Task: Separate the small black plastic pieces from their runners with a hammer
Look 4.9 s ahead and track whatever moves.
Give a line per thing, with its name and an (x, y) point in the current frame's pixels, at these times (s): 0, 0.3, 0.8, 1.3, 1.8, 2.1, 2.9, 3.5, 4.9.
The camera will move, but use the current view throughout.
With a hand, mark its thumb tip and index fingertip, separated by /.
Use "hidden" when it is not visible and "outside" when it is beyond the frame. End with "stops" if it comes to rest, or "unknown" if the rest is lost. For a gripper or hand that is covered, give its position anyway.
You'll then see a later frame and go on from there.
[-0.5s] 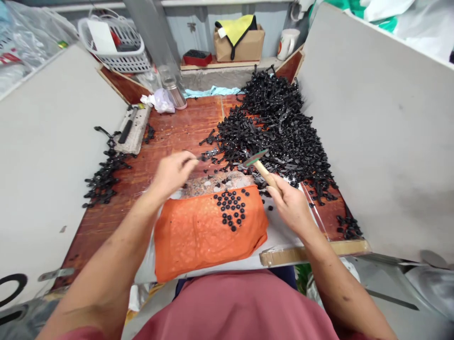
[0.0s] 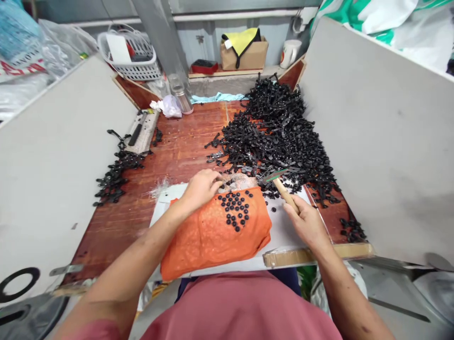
hammer with green head and wooden handle: (284, 193) (256, 177) (228, 178) (259, 180) (218, 244) (218, 246) (225, 252) (220, 243) (321, 181)
left hand: (220, 182)/(220, 182) (223, 186)/(220, 189) (216, 217)/(214, 222) (229, 189)/(234, 192) (167, 186)/(166, 192) (200, 201)/(194, 210) (216, 227)/(215, 228) (200, 193)/(204, 193) (205, 214)/(205, 205)
right hand: (286, 205)/(282, 201) (260, 190)/(258, 189) (229, 183)/(228, 182) (255, 197)/(257, 198) (224, 233)/(225, 237) (222, 239)/(220, 239) (227, 240)/(226, 240) (220, 230)/(224, 232) (308, 176)/(307, 178)

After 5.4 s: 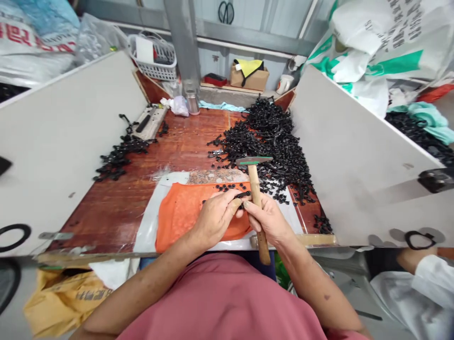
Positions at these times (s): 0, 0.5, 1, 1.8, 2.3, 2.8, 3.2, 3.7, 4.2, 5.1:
hammer with green head and wooden handle: (256, 195) (246, 227) (233, 238) (226, 205) (215, 204) (226, 204) (219, 209) (224, 222) (244, 233) (234, 205)
branched black plastic runner piece: (242, 199) (179, 213) (197, 204) (196, 204) (196, 201) (204, 210) (207, 231) (209, 222) (207, 215) (204, 205)
left hand: (239, 199)/(244, 201) (178, 209)/(181, 219) (195, 198)/(189, 210) (195, 200)/(193, 210) (195, 201)/(195, 207) (208, 209)/(208, 208) (209, 227)/(207, 213) (207, 215)/(209, 223) unknown
right hand: (244, 201)/(242, 203) (241, 239)/(237, 234) (238, 248)/(232, 238) (238, 219)/(229, 200) (227, 214)/(219, 197) (221, 217)/(218, 209) (216, 222)/(218, 222) (211, 231)/(215, 232) (248, 243)/(244, 245) (243, 218)/(236, 200)

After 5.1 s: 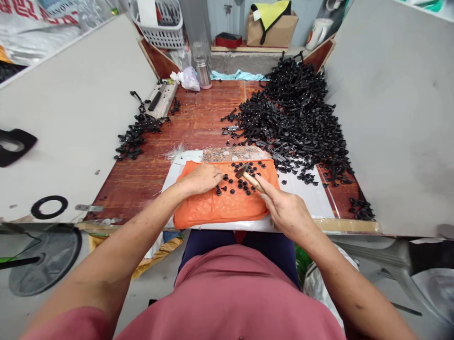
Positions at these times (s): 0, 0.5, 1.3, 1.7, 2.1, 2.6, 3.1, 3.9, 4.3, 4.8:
hammer with green head and wooden handle: (254, 183) (239, 181) (240, 182) (250, 189) (240, 195) (260, 201) (259, 202) (257, 187) (257, 182) (261, 187)
branched black plastic runner piece: (221, 183) (220, 184) (211, 175) (211, 188) (222, 202) (221, 188) (227, 186) stops
left hand: (220, 176)/(216, 188) (220, 176)/(217, 186) (211, 181)/(209, 158) (208, 199)/(215, 171) (219, 207)/(228, 191) (221, 177)/(219, 180) (230, 176)/(226, 180) (227, 179)/(224, 181) stops
right hand: (265, 198)/(257, 178) (251, 190)/(243, 171) (250, 193)/(242, 175) (259, 201)/(250, 180) (248, 208)/(240, 187) (266, 214)/(260, 195) (267, 216)/(260, 198) (267, 203)/(259, 182) (266, 196)/(259, 176) (270, 200)/(265, 182)

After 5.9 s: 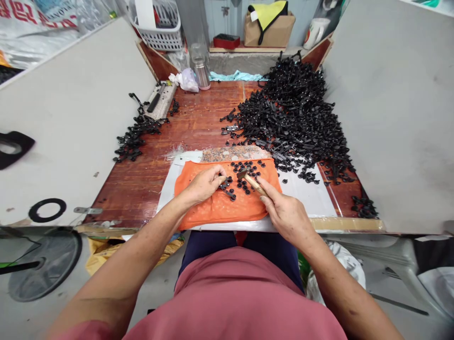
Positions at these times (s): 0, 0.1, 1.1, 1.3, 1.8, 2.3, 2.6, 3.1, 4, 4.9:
hammer with green head and wooden handle: (255, 185) (253, 178) (250, 176) (279, 190) (292, 201) (297, 202) (296, 201) (298, 203) (297, 202) (252, 193)
branched black plastic runner piece: (226, 187) (226, 187) (226, 186) (195, 153) hidden hidden hidden hidden hidden hidden
branched black plastic runner piece: hidden hidden hidden hidden hidden hidden hidden (269, 140) (224, 193) (225, 194)
left hand: (225, 179)/(223, 181) (224, 179)/(225, 180) (225, 180)/(224, 181) (187, 142)/(185, 142) (265, 145)/(264, 145) (280, 136)/(280, 135) (271, 139)/(273, 135) (281, 139)/(272, 138) (221, 188)/(215, 198) (223, 190)/(221, 199)
right hand: (265, 198)/(258, 179) (262, 194)/(255, 171) (259, 191)/(252, 171) (288, 203)/(280, 185) (299, 212)/(288, 198) (305, 214)/(291, 202) (302, 212)/(289, 204) (303, 212)/(290, 203) (299, 213)/(291, 210) (263, 208)/(254, 185)

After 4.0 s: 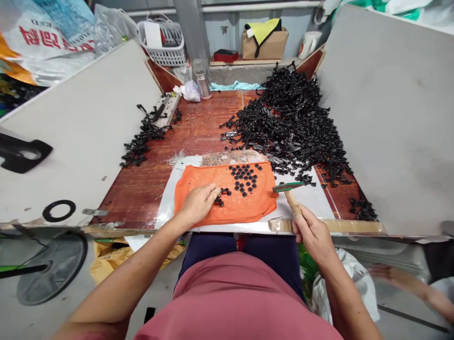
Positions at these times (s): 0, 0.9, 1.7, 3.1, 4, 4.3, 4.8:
hammer with green head and wooden handle: (293, 204) (248, 194) (239, 194) (255, 207) stops
right hand: (295, 214)/(288, 212) (258, 209)/(249, 186) (254, 209)/(243, 189) (264, 220)/(256, 200) stops

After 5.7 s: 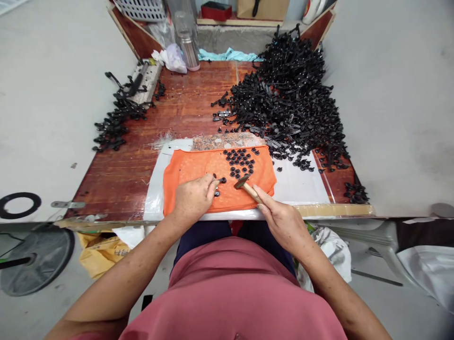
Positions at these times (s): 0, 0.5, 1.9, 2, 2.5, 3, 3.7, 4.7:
hammer with green head and wooden handle: (253, 193) (239, 185) (252, 189) (255, 191) (263, 192) (267, 193) (283, 195) (282, 199)
branched black plastic runner piece: (219, 185) (217, 186) (234, 202) (235, 202) (238, 211) (229, 190) (225, 181) (227, 183)
left hand: (215, 182)/(212, 187) (216, 182)/(213, 188) (233, 200)/(233, 190) (230, 203)/(232, 193) (233, 201)/(238, 206) (233, 182)/(227, 181) (222, 168)/(221, 174) (223, 169)/(225, 173)
right hand: (263, 207)/(252, 185) (254, 200)/(242, 177) (239, 203)/(240, 199) (240, 203)/(243, 198) (247, 204)/(251, 198) (260, 203)/(256, 203) (272, 201)/(268, 199) (281, 207)/(278, 216)

